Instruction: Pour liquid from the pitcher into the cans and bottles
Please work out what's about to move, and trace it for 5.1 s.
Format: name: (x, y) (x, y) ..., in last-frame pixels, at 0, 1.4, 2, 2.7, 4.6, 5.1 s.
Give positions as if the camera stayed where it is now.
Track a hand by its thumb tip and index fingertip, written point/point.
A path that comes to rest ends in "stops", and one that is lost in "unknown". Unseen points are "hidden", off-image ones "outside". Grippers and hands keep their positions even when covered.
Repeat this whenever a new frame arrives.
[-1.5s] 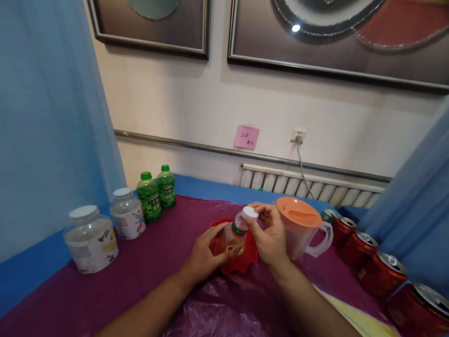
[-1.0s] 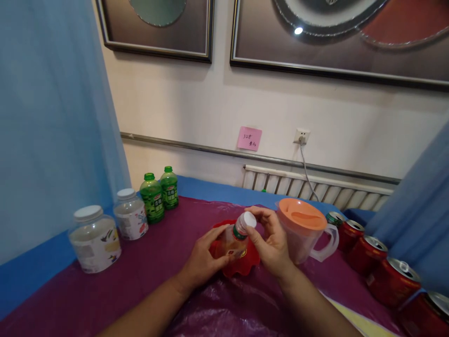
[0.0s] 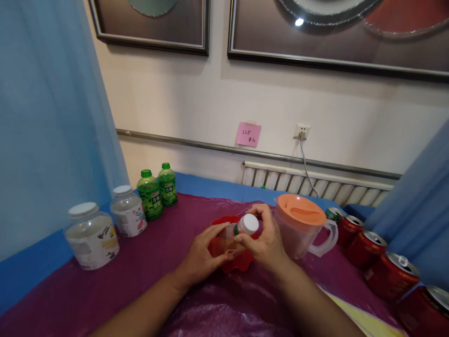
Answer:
tea bottle with green neck band and white cap: (236, 238) (233, 238) (233, 239) (382, 230) (325, 206) (325, 206)
clear bottle with white and yellow label: (93, 238) (93, 238) (93, 238) (93, 238) (93, 238) (84, 259)
white bottle cap: (82, 209) (82, 209) (82, 209) (82, 209) (82, 209) (73, 230)
left hand: (235, 254)/(231, 226) (234, 253)/(229, 224) (229, 250)/(222, 221) (230, 239)/(226, 217) unknown
right hand: (236, 234)/(248, 213) (248, 230)/(252, 210) (223, 238)/(228, 222) (377, 204)/(383, 206) (110, 266)/(111, 238) (64, 243)/(73, 223)

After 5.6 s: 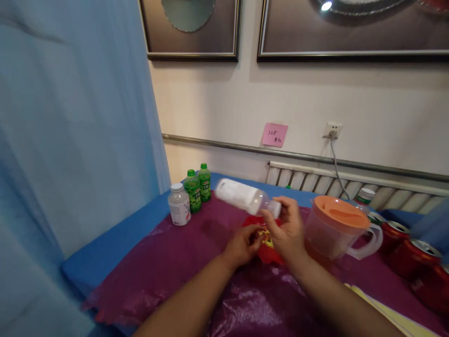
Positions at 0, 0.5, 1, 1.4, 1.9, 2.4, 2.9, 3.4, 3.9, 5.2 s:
clear bottle with white and yellow label: (244, 198) (271, 229) (266, 224) (266, 224) (263, 222) (263, 222) (268, 223) (256, 212) (257, 214) (263, 218)
white bottle cap: (275, 209) (297, 235) (292, 227) (290, 228) (288, 226) (289, 227) (295, 233) (283, 240) (281, 290) (280, 297)
clear pitcher with orange lid: (333, 231) (333, 231) (333, 231) (333, 231) (333, 231) (333, 231) (333, 231) (333, 231) (333, 231) (330, 211)
left hand: (265, 237)/(267, 231) (268, 240)/(270, 216) (262, 233)/(265, 214) (263, 233)/(265, 214) (259, 230)/(264, 212) (256, 230)/(263, 211) (266, 231)/(264, 211) (261, 222)/(254, 202) (267, 228)/(255, 211) (265, 233)/(256, 211)
right hand: (264, 213)/(273, 202) (290, 238)/(295, 227) (294, 231)/(292, 218) (292, 233)/(290, 218) (291, 230)/(291, 221) (292, 232)/(291, 218) (297, 239)/(301, 223) (283, 246)/(284, 232) (286, 304)/(290, 297) (352, 173)/(365, 190)

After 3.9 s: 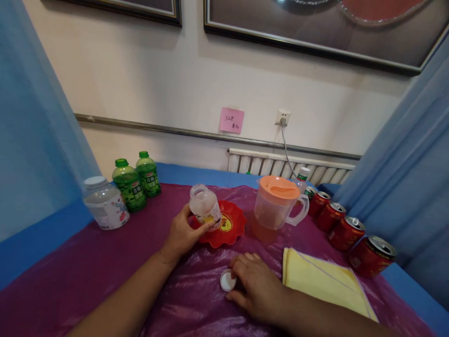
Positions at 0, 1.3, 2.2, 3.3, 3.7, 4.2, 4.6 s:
clear bottle with white and yellow label: (206, 209) (212, 211) (214, 213) stops
clear pitcher with orange lid: (274, 206) (267, 194) (253, 182) stops
left hand: (213, 221)/(201, 206) (214, 227)/(205, 205) (217, 228)/(209, 208) (218, 232)/(210, 208) stops
right hand: (228, 294)/(231, 286) (283, 157)/(295, 172) (253, 144)/(275, 154) (245, 145)/(270, 151) (243, 146)/(269, 150) (244, 143)/(270, 148) (245, 141)/(273, 146)

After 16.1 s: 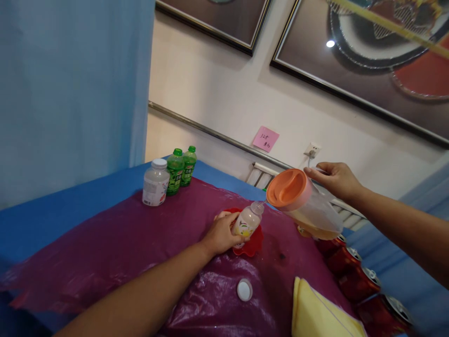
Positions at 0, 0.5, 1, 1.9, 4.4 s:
clear bottle with white and yellow label: (248, 222) (247, 223) (248, 223) (248, 223) (242, 213)
clear pitcher with orange lid: (303, 203) (303, 205) (303, 204) (302, 205) (306, 233)
left hand: (248, 241)/(245, 217) (248, 241)/(244, 218) (248, 241)/(245, 218) (248, 242)/(244, 218) (249, 221)/(239, 209)

